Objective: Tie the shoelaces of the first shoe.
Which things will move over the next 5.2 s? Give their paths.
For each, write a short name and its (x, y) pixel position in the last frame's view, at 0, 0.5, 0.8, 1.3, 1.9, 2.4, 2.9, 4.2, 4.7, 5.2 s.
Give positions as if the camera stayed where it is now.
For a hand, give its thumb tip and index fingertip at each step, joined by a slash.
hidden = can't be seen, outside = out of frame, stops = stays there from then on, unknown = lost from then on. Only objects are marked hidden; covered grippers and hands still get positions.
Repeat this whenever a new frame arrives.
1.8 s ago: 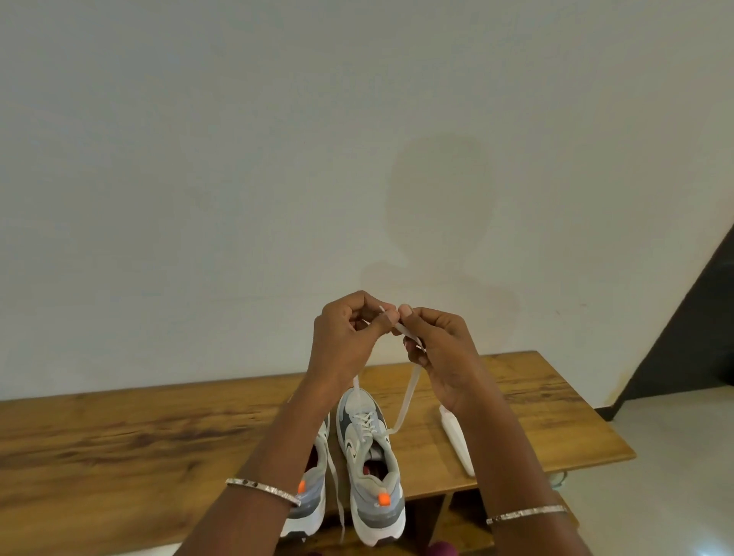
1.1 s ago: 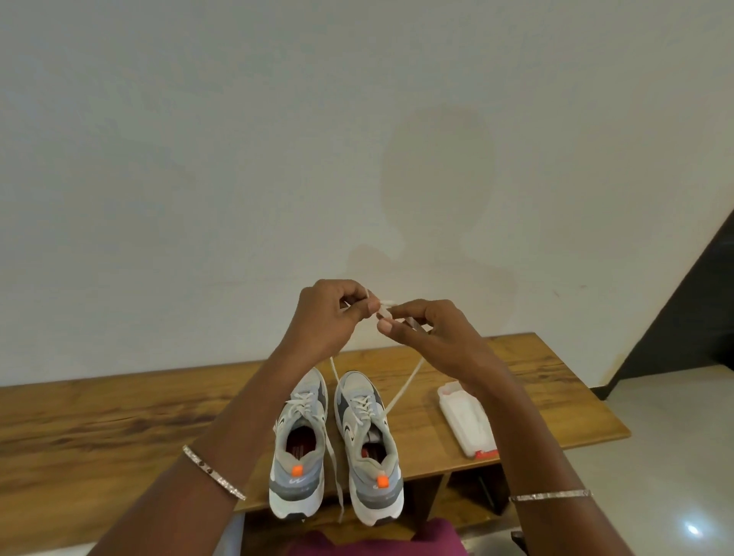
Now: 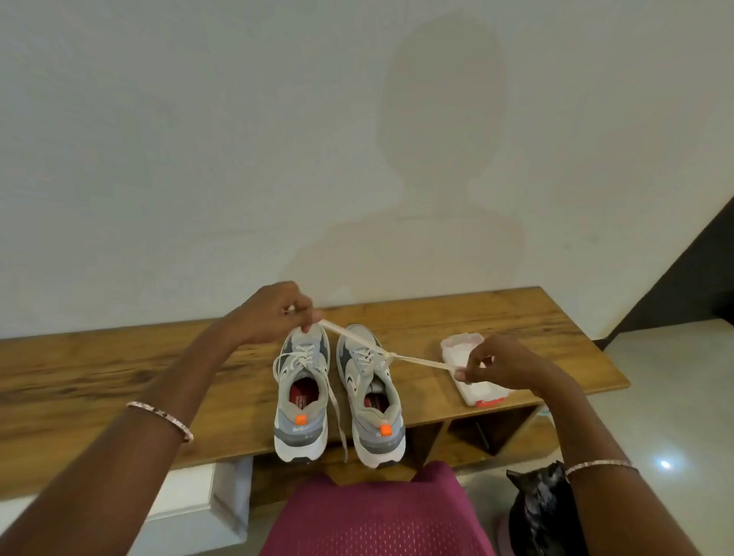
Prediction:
white shoelace: (388, 354) (377, 355) (372, 371) (370, 372) (374, 376) (371, 374) (374, 372) (372, 356) stops
left hand: (320, 313)/(306, 332) (372, 327)/(370, 320) (334, 362)/(324, 365) (338, 371)/(329, 381) (366, 370)/(361, 369) (353, 382)/(351, 364) (354, 373)/(351, 370) (375, 361)/(367, 358) (379, 359)/(368, 351) (379, 361)/(372, 362)
right hand: (457, 374)/(469, 378) (409, 325)/(412, 325) (410, 380)/(421, 393) (413, 386)/(414, 399) (384, 373)/(389, 378) (391, 370)/(394, 376) (391, 370)/(397, 379) (383, 353)/(385, 351) (380, 358)/(375, 355) (383, 347)/(377, 358)

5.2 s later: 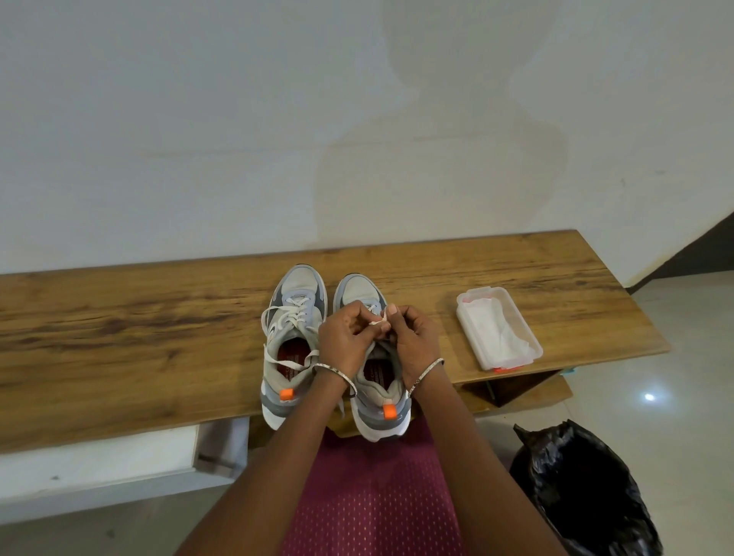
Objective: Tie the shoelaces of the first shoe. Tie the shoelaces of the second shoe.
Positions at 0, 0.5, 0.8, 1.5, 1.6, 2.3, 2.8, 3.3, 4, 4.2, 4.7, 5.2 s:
grey sneaker with orange heel tab: (375, 360) (375, 360) (375, 360) (375, 360) (375, 360) (375, 360) (375, 360) (379, 355) (411, 335) stops
grey sneaker with orange heel tab: (292, 344) (292, 344) (292, 344) (292, 344) (292, 344) (292, 344) (292, 344) (292, 344) (292, 344) (294, 347) (311, 351) (347, 361)
white shoelace: (380, 321) (383, 323) (381, 326) (377, 325) (376, 328) (379, 331) (381, 338) (398, 325) stops
left hand: (384, 324)/(376, 325) (377, 330)/(376, 321) (374, 312)/(367, 317) (356, 314)/(361, 321) (347, 314)/(352, 321) (346, 319)/(348, 321) (360, 318)/(354, 317) (371, 356)/(361, 345) (363, 328)/(362, 328) (276, 336)/(273, 333) (299, 366)/(295, 360) (338, 364)/(325, 343)
right hand: (390, 307)/(382, 320) (385, 310)/(387, 312) (391, 308)/(386, 325) (402, 312)/(381, 318) (410, 317)/(395, 323) (413, 328)/(415, 329) (410, 317)/(404, 331) (400, 363)/(399, 356) (452, 329)/(450, 322) (347, 347)/(351, 337) (315, 381)/(324, 361) (375, 340)/(367, 335)

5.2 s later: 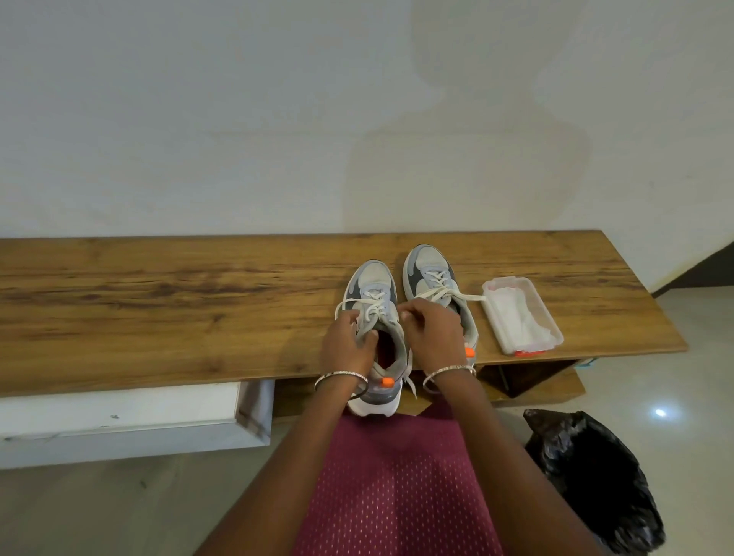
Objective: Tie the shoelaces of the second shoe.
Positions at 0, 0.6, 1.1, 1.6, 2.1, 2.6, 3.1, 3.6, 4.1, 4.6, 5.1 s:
white shoelace: (372, 305) (373, 298) (376, 298) (375, 302) (375, 300) (380, 306) (387, 304) (386, 309) (422, 337) (422, 302) (419, 303)
left hand: (373, 333)/(361, 315) (372, 328)/(362, 315) (372, 326)/(362, 316) (371, 327)/(361, 315) (373, 325)/(363, 315) (373, 306)/(378, 307) (367, 312)/(372, 306) (380, 322)/(371, 303) (407, 334)/(380, 301) (406, 338)/(376, 305) (394, 328)/(366, 314)
right hand: (410, 313)/(402, 309) (385, 310)/(386, 308) (388, 308)/(389, 305) (385, 311)/(385, 310) (384, 310)/(389, 306) (389, 337)/(397, 311) (395, 336)/(396, 313) (389, 331)/(399, 315) (434, 327)/(418, 348) (430, 248)/(419, 260) (424, 263)/(404, 274)

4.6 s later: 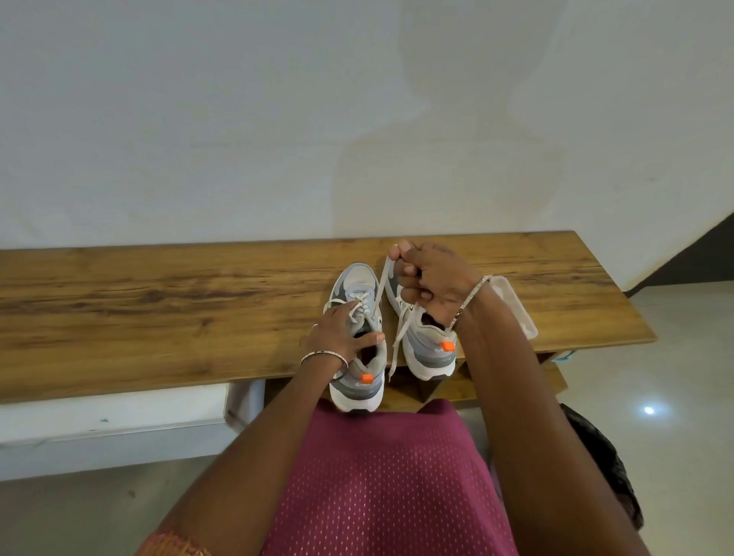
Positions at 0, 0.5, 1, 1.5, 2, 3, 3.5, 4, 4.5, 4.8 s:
white shoelace: (382, 284) (383, 290) (355, 309) (347, 296) (349, 268) (350, 243) (355, 230) (345, 220) (321, 249) (326, 249)
left hand: (387, 334)/(359, 305) (375, 324)/(350, 312) (347, 314)/(343, 311) (347, 277)/(344, 298) (350, 241)/(349, 264) (343, 165)/(351, 198) (351, 102)/(358, 151) (327, 45)/(370, 54) (328, 94)/(345, 50) (342, 195)/(353, 181)
right hand: (403, 246)/(393, 257) (400, 260)/(381, 271) (342, 336)/(380, 329) (340, 337)/(377, 330) (343, 335)/(371, 332) (395, 284)/(390, 288) (420, 186)/(402, 195) (406, 201)/(394, 200) (413, 182)/(398, 189) (416, 195)/(413, 190)

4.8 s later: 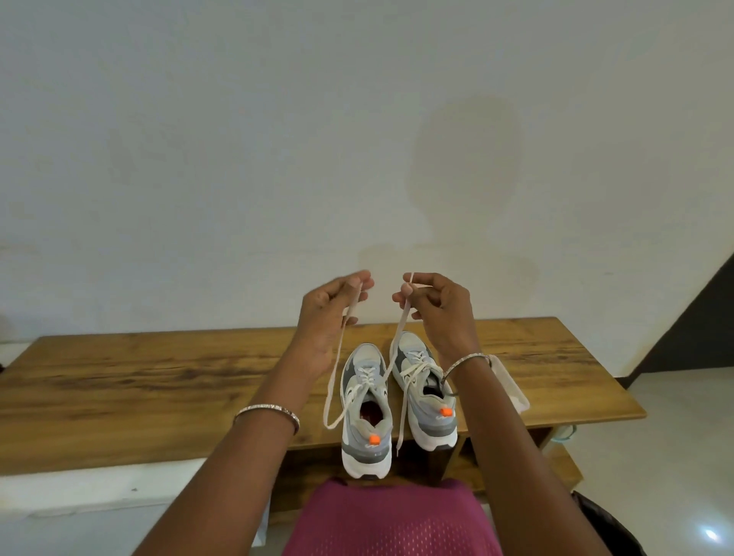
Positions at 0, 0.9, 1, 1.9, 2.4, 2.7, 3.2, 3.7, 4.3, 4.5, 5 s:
white shoelace: (347, 321) (380, 315) (380, 313) (386, 317) (389, 341) (391, 350) (377, 337) (373, 340) (373, 297) (366, 305) (367, 362)
left hand: (359, 284)/(367, 275) (380, 307)/(383, 304) (381, 304)/(383, 302) (391, 321)/(392, 315) (396, 335)/(389, 334) (393, 355)/(394, 347) (376, 328)/(369, 330) (372, 336)/(363, 341) (358, 278)/(360, 296) (328, 276)/(334, 292) (332, 364)/(325, 353)
right hand: (408, 284)/(406, 281) (391, 301)/(398, 296) (391, 299)/(398, 296) (391, 314)/(383, 313) (400, 327)/(390, 331) (394, 333)/(387, 341) (385, 336)/(386, 348) (371, 353)/(379, 343) (430, 297)/(429, 309) (473, 303)/(480, 316) (442, 372)/(459, 390)

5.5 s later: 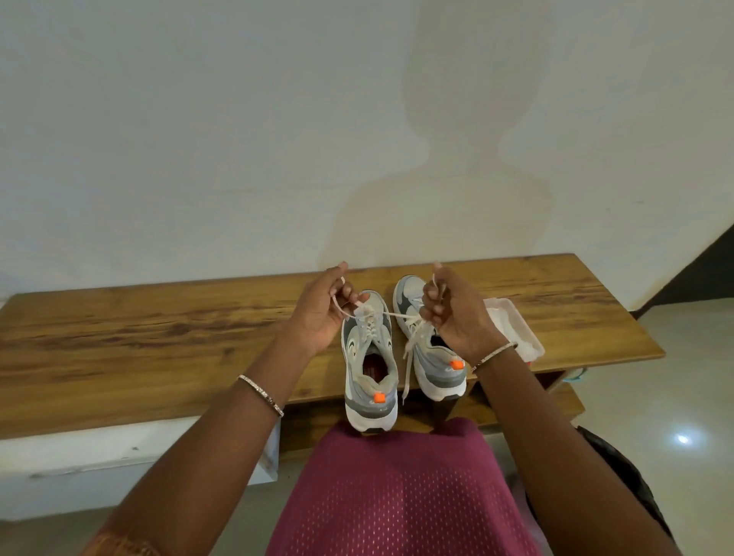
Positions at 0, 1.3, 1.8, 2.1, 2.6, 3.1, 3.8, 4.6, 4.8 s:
white shoelace: (373, 314) (369, 339) (371, 340) (372, 340) (372, 340) (371, 341) (375, 329) (382, 324) (383, 323)
left hand: (353, 271)/(340, 291) (350, 334)/(349, 337) (361, 340)/(358, 342) (354, 337)/(355, 337) (355, 343)/(351, 340) (352, 340)/(352, 352) (357, 320)/(366, 328) (372, 332)/(378, 330) (374, 336)/(372, 328)
right hand: (426, 271)/(433, 285) (423, 343)/(426, 348) (379, 341)/(385, 343) (389, 341)/(389, 344) (394, 344)/(394, 345) (394, 343)/(402, 363) (395, 313)/(383, 323) (390, 319)/(383, 306) (391, 324)/(385, 305)

